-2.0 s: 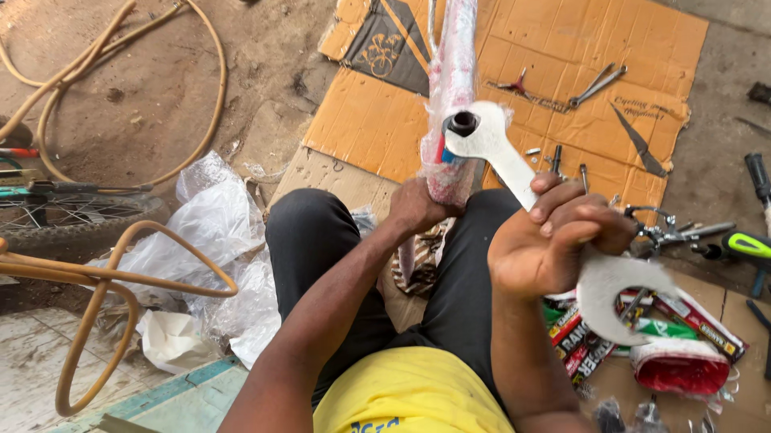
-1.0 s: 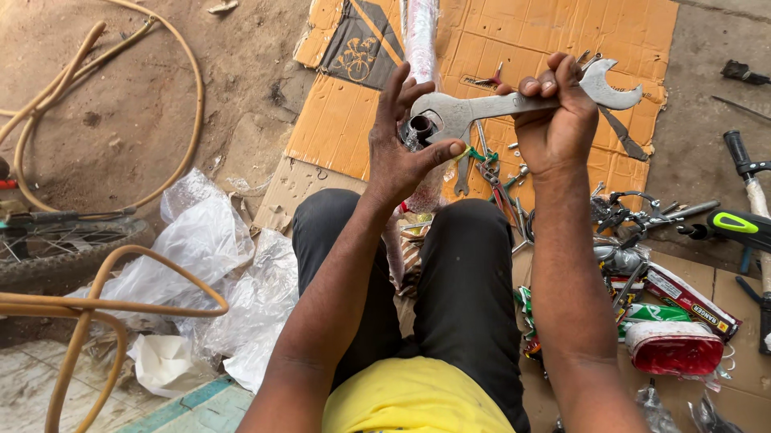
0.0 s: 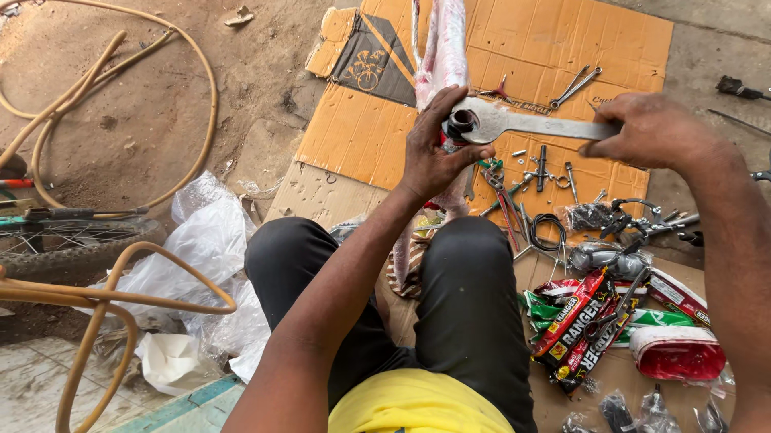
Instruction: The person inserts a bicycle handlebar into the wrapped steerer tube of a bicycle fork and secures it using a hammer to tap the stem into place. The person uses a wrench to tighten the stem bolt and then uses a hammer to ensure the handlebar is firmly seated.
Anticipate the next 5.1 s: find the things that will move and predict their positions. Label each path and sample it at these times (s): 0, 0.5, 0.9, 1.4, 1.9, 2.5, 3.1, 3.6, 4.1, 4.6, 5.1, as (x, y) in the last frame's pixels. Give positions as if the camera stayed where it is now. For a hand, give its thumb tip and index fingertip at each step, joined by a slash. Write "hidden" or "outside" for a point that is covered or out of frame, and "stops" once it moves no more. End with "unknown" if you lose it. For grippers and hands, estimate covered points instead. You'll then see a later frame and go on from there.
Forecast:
large flat silver wrench: (554, 126) (557, 123) (549, 130) (546, 132) (541, 104) (535, 74) (542, 84) (558, 120) (532, 183) (511, 231) (511, 231)
bubble-wrapped bicycle frame with fork: (448, 154) (452, 157) (449, 153) (448, 151) (446, 140) (445, 141) (446, 141) (445, 136) (460, 160) (444, 98) (456, 116)
left hand: (490, 156)/(462, 93) (478, 156)/(478, 107) (475, 145)/(469, 102) (479, 144)/(482, 104) (483, 133)/(475, 101) (476, 138)/(473, 102) (484, 133)/(472, 101) (483, 129)/(469, 99) (438, 211)/(428, 183) (436, 168)/(437, 158) (452, 186)/(439, 178)
right hand: (587, 157)/(602, 130) (544, 143)/(544, 120) (526, 144)/(543, 131) (531, 120)/(532, 108) (507, 123)/(513, 92) (519, 80)/(490, 58) (505, 106)/(515, 76) (509, 130)/(537, 108) (516, 199)/(521, 204) (507, 163)/(514, 130) (449, 155)/(454, 153)

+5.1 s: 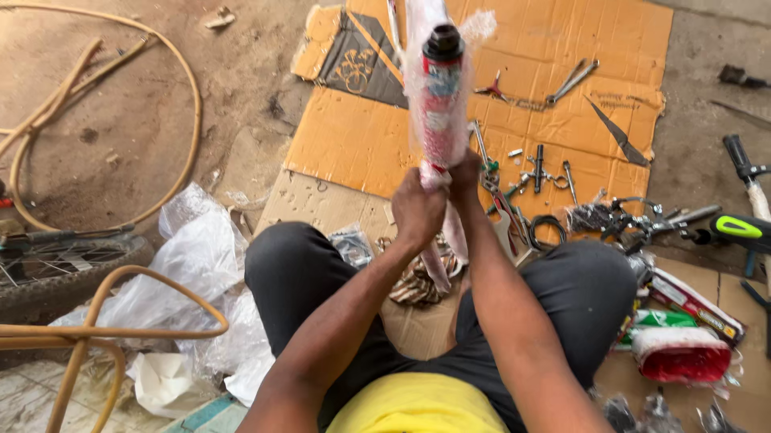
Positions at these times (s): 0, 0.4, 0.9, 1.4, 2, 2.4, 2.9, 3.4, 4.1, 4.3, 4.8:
bubble-wrapped bicycle frame with fork: (440, 106) (427, 89) (409, 53) (426, 70) (411, 62) (450, 98) (421, 55) (382, 111) (422, 98) (440, 84) (417, 94)
left hand: (439, 182)/(424, 174) (422, 154)/(412, 144) (402, 130)/(396, 123) (431, 163)/(411, 153) (400, 129)/(400, 131) (451, 168)/(441, 175) (402, 129)/(409, 146) (394, 149)/(399, 145) (438, 136)/(430, 128) (439, 151)/(424, 144) (405, 148)/(400, 144)
right hand: (434, 148)/(439, 144) (422, 158)/(438, 155) (391, 172)/(408, 162) (399, 130)/(409, 113) (406, 158)/(411, 125) (428, 146)/(439, 125) (424, 147)/(433, 121) (409, 167)/(410, 140) (416, 181)/(434, 169) (442, 161)/(450, 152) (413, 162)/(428, 155)

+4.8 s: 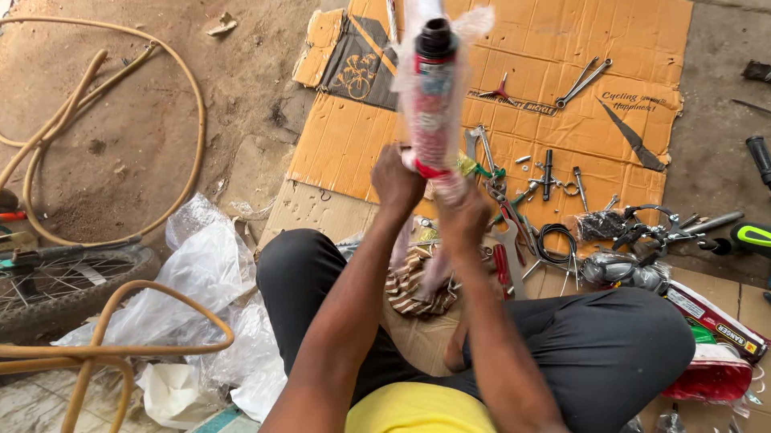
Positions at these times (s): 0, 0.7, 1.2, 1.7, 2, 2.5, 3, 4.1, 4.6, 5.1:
bubble-wrapped bicycle frame with fork: (434, 106) (488, 92) (476, 98) (482, 131) (472, 102) (462, 79) (455, 111) (441, 144) (471, 159) (491, 141)
left hand: (422, 160)/(417, 155) (477, 186)/(462, 181) (452, 157)/(447, 163) (457, 157)/(461, 161) (455, 164)/(447, 173) (433, 160)/(426, 149) (463, 186)/(449, 175) (423, 208)/(412, 183) (496, 90)/(496, 84) (477, 101)/(479, 96)
right hand: (430, 175)/(445, 168) (474, 166)/(483, 151) (447, 161)/(454, 138) (450, 198)/(481, 169) (466, 190)/(464, 155) (444, 182)/(462, 160) (425, 149)/(433, 137) (445, 200)/(446, 188) (579, 231)/(598, 209) (743, 239)/(742, 239)

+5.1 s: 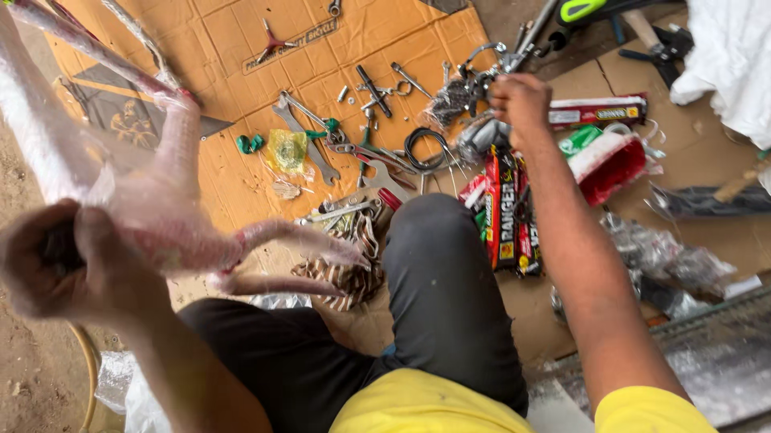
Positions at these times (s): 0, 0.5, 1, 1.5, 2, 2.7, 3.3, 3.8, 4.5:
bubble-wrapped bicycle frame with fork: (151, 229) (122, 202) (93, 302) outside outside outside outside outside outside
wrapped handlebar with black stem and grips: (635, 18) (579, 14) (503, 8) (396, 0) (108, 62) hidden hidden hidden hidden
left hand: (82, 218)/(68, 219) (90, 228)/(58, 234) (119, 281)/(92, 278) (88, 303)/(55, 305) (61, 301)/(25, 299) outside/(14, 304) (48, 311)/(43, 267) (70, 290)/(58, 259) (42, 310)/(49, 274)
right hand: (501, 76)/(501, 75) (528, 46)/(513, 54) (527, 37)/(528, 45) (367, 67)/(391, 40) outside outside outside outside outside

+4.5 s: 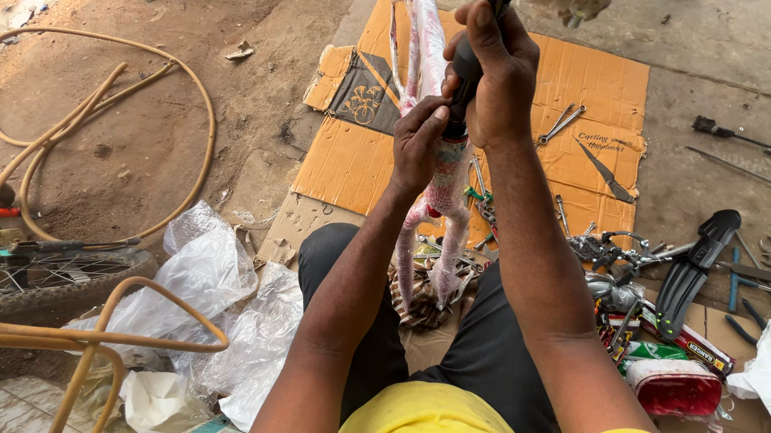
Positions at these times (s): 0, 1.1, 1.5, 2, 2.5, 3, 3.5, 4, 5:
bubble-wrapped bicycle frame with fork: (446, 171) (449, 169) (447, 169) (445, 175) (438, 173) (454, 223) (454, 223) (454, 223) (429, 194)
wrapped handlebar with black stem and grips: (530, 7) (496, 10) outside outside (473, 8) (509, 3) (488, 92) (484, 64) (481, 67)
left hand: (443, 113)/(457, 103) (446, 95)/(462, 105) (449, 98)/(467, 109) (454, 100)/(458, 117) (428, 98)/(446, 106) (344, 94)/(348, 31) (71, 67)/(183, 3) (186, 40)/outside (421, 222)/(416, 202)
right hand: (491, 20)/(465, 23) (439, 38)/(436, 46) (457, 10)/outside outside/(461, 19) outside/(432, 10) outside (431, 58)/(466, 16) (451, 68)/(445, 64) (441, 67)/(439, 72)

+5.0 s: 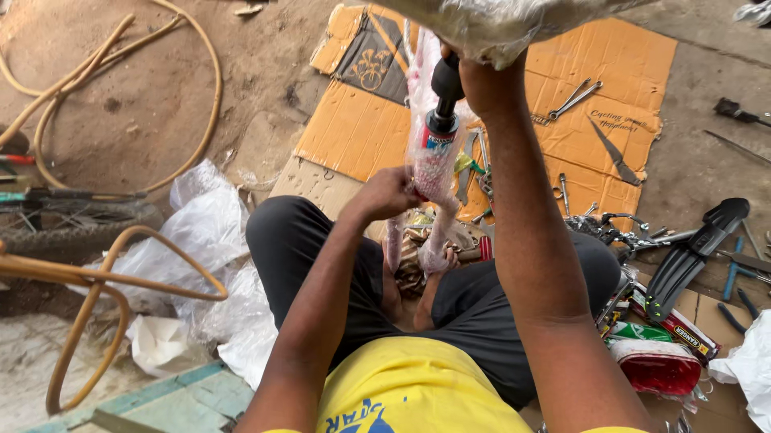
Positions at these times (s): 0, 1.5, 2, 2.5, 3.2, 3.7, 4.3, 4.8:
wrapped handlebar with black stem and grips: (494, 24) (545, 61) (495, 56) (440, 57) (516, 27) (516, 35) (509, 50) hidden
left hand: (425, 188)/(422, 168) (234, 92)/(290, 81) (217, 21)/(276, 23) outside outside (148, 11)/outside (399, 31)/(430, 33) unknown
right hand: (452, 23)/(450, 29) outside outside (714, 121)/(678, 85) (433, 97)/(444, 84) (586, 50)/(608, 17) (582, 87)/(599, 58) (496, 229)/(493, 232)

